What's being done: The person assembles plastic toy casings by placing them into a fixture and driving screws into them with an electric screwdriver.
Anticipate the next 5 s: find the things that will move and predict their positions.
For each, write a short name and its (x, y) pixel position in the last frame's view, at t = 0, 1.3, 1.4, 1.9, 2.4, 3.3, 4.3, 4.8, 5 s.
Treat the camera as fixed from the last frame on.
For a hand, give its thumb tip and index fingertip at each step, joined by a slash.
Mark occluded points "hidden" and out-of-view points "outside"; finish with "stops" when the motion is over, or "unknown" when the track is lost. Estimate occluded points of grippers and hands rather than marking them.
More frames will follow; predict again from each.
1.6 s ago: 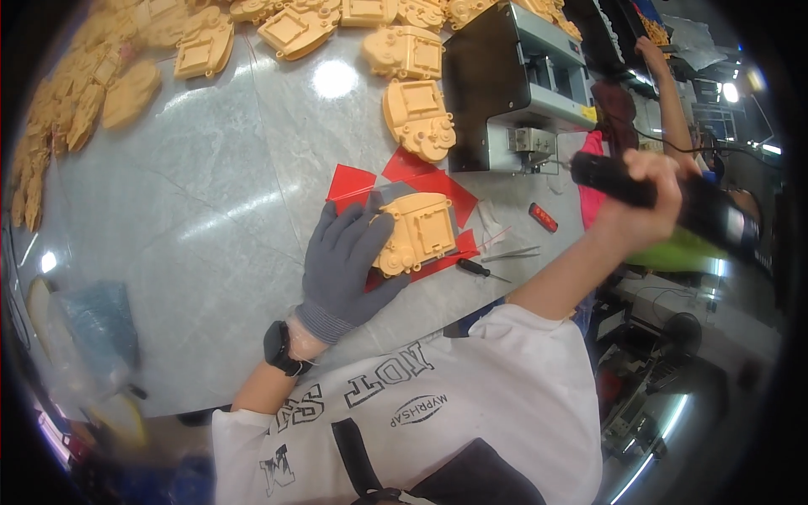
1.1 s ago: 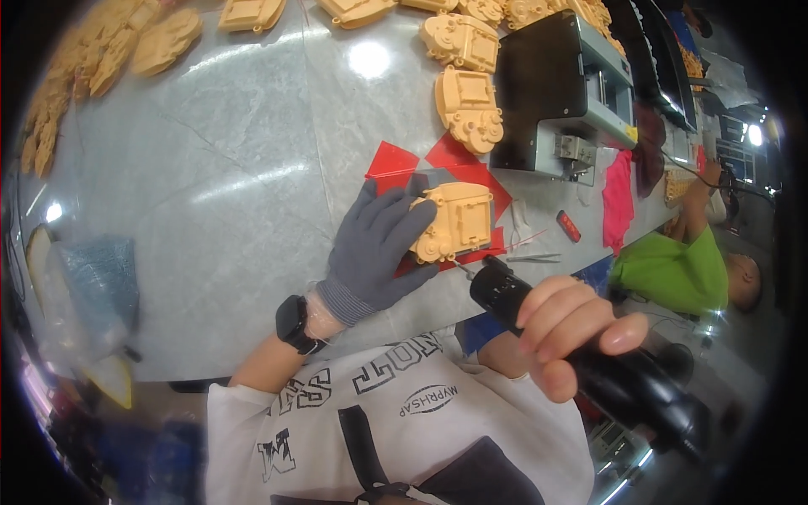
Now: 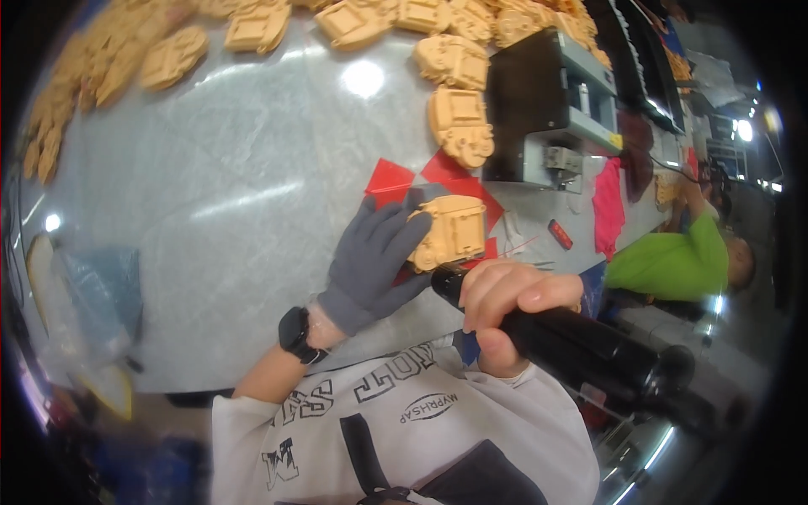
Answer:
black electric screwdriver: (562, 341) (600, 239) (598, 234) (597, 229) (594, 224) (581, 217) (568, 223) (592, 224) (596, 228)
right hand: (480, 330)/(542, 304) (522, 215)/(592, 172) (516, 207)/(585, 165) (514, 199)/(578, 158) (519, 197)/(583, 154) (506, 193)/(561, 152) (569, 229)/(611, 176) (638, 284)/(613, 143) (653, 273)/(613, 138)

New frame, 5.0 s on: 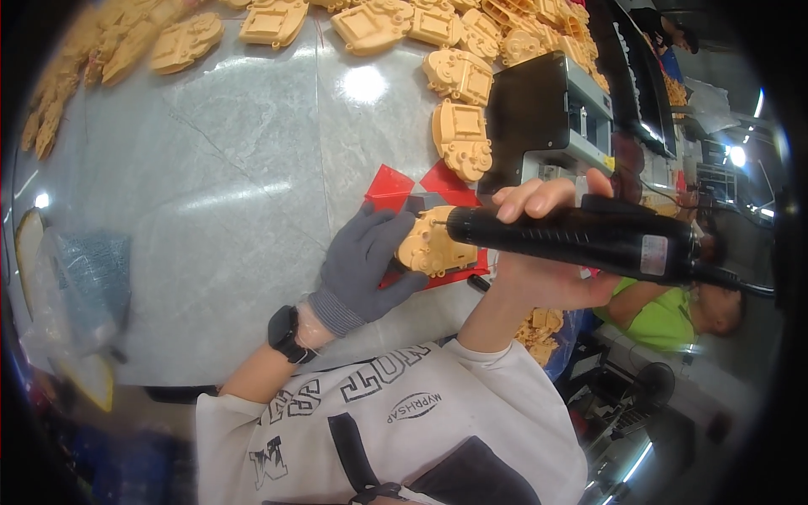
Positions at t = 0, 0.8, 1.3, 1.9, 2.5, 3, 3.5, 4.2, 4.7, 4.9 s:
black electric screwdriver: (578, 237) (568, 247) (561, 250) (567, 236) (565, 233) (570, 231) (561, 238) (592, 291) (608, 433) (602, 435)
tan plastic toy casing: (438, 241) (438, 241) (438, 241) (438, 241) (438, 241) (438, 241) (438, 241) (441, 241) (446, 255) (434, 273)
right hand: (631, 280)/(597, 157) (633, 326)/(578, 201) (636, 321)/(563, 206) (651, 309)/(575, 178) (653, 305)/(574, 182) (645, 320)/(576, 163) (535, 237)/(571, 189) (629, 315)/(639, 272) (624, 454)/(642, 436) (609, 465)/(632, 448)

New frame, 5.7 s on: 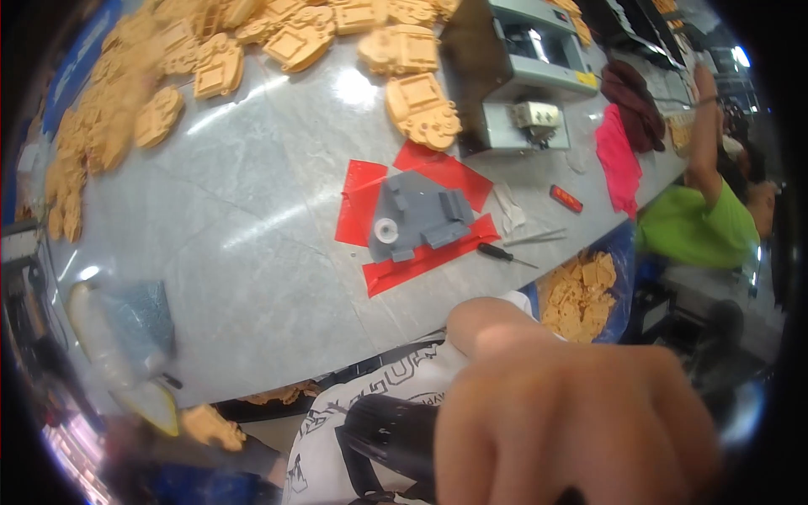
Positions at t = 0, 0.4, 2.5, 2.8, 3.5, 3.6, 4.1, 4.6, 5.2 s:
black electric screwdriver: (530, 454) (627, 407) hidden (637, 430) (632, 449) (636, 460) (695, 388) (699, 395) (665, 383)
tan plastic toy casing: (422, 110) (422, 110) (456, 216) (404, 239) (414, 260) (412, 262) (423, 274) (432, 217) (440, 212)
left hand: (184, 372)/(148, 337) (134, 403)/(96, 353) (429, 246)/(452, 172) (396, 281)/(408, 191) (401, 301)/(415, 208) (401, 302)/(415, 210) (411, 305)/(434, 222) (425, 246)/(438, 182) (474, 218)/(461, 158)
right hand: outside/(615, 492) (692, 456)/(729, 421) unknown

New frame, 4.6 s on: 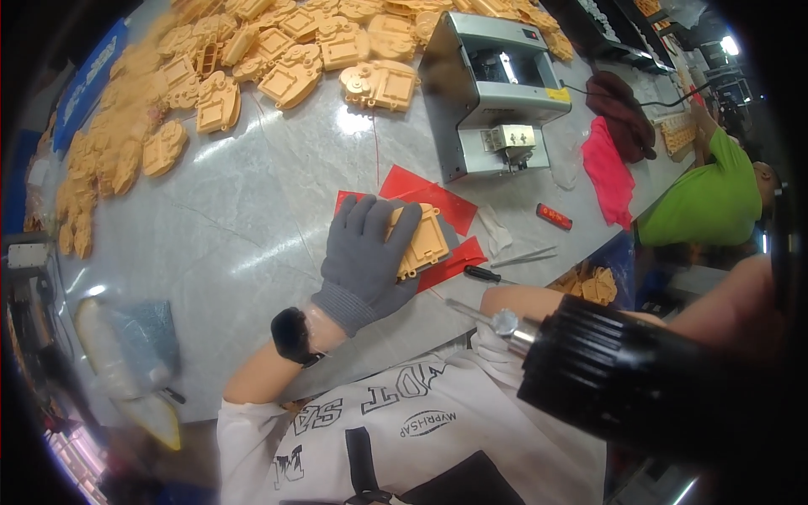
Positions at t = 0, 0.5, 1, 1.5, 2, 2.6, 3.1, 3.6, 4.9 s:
black electric screwdriver: (675, 398) (637, 387) (614, 336) (582, 341) (642, 183) (612, 126) (555, 283) (492, 287) (528, 280)
left hand: (408, 269)/(414, 208) (452, 240)/(437, 184) (441, 246)/(427, 193) (453, 249)/(440, 191) (386, 279)/(365, 228) (380, 279)/(368, 239) (382, 282)/(368, 242) (385, 299)/(389, 279) (392, 292)/(385, 242)

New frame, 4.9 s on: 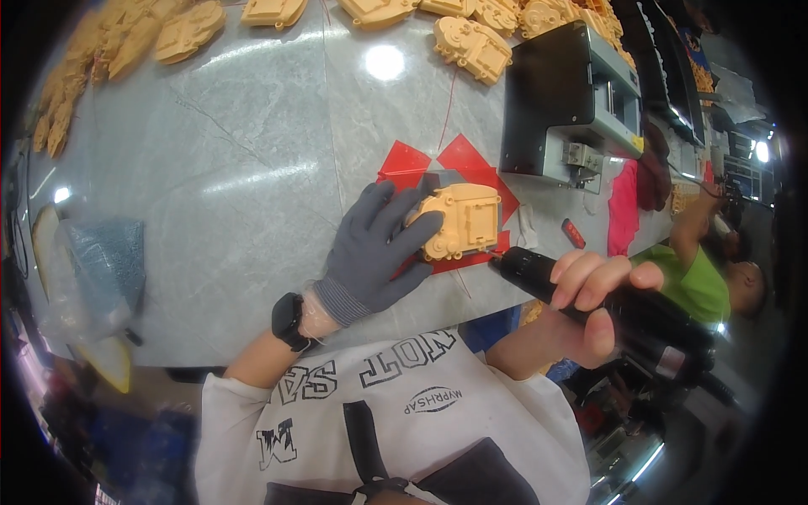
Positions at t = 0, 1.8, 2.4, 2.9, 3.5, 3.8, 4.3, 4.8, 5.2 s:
black electric screwdriver: (606, 307) (598, 338) (560, 341) (553, 339) (551, 335) (564, 325) (675, 199) (623, 247) (605, 220)
right hand: (597, 327)/(649, 271) (567, 355)/(639, 312) (497, 341)/(568, 311) (482, 333)/(549, 306) (481, 331)/(540, 298) (505, 333)/(570, 295) (668, 180)/(682, 161) (561, 222)/(632, 169) (552, 204)/(594, 135)

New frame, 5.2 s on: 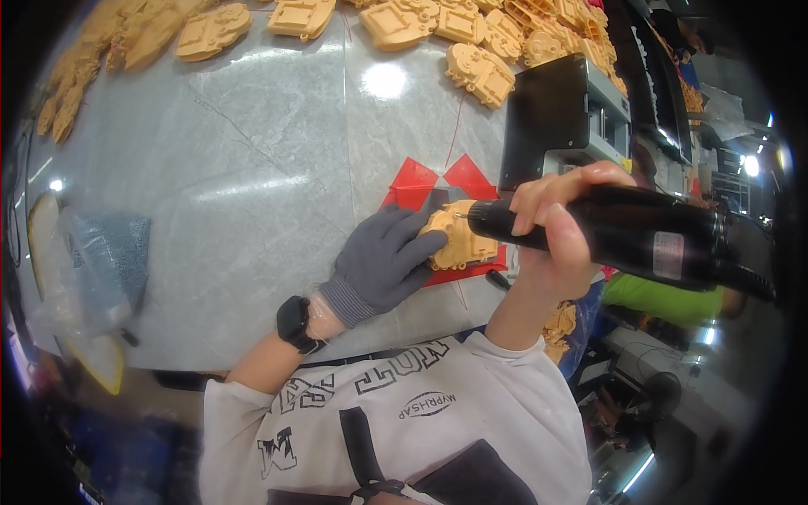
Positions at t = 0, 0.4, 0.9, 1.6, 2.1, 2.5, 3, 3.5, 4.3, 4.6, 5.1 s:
black electric screwdriver: (600, 229) (599, 228) (597, 231) (589, 220) (627, 279) (638, 257) (615, 283) (583, 252) (583, 248) (579, 239) (582, 238)
tan plastic toy casing: (460, 235) (460, 235) (460, 235) (460, 235) (421, 248) (221, 390) hidden hidden hidden hidden hidden
tan plastic toy casing: (300, 15) (300, 15) (300, 15) (300, 15) (300, 15) (300, 15) outside (397, 279) (382, 324) (369, 308) (316, 233)
left hand: (423, 269)/(440, 235) (423, 269)/(440, 235) (424, 269)/(441, 235) (418, 275)/(436, 237) (392, 275)/(358, 201) (209, 399)/(204, 393) (306, 36)/(333, 4) (347, 160)/(372, 119) (289, 268)/(269, 227) (387, 364)/(405, 318) (322, 275)/(347, 243)
right hand: (557, 216)/(592, 159) (546, 208)/(598, 165) (541, 207)/(596, 172) (539, 195)/(582, 170) (641, 271)/(663, 247) (655, 250)/(673, 228) (611, 274)/(647, 252) (569, 232)/(606, 229) (569, 225)/(604, 215) (558, 215)/(601, 204) (563, 214)/(598, 201)

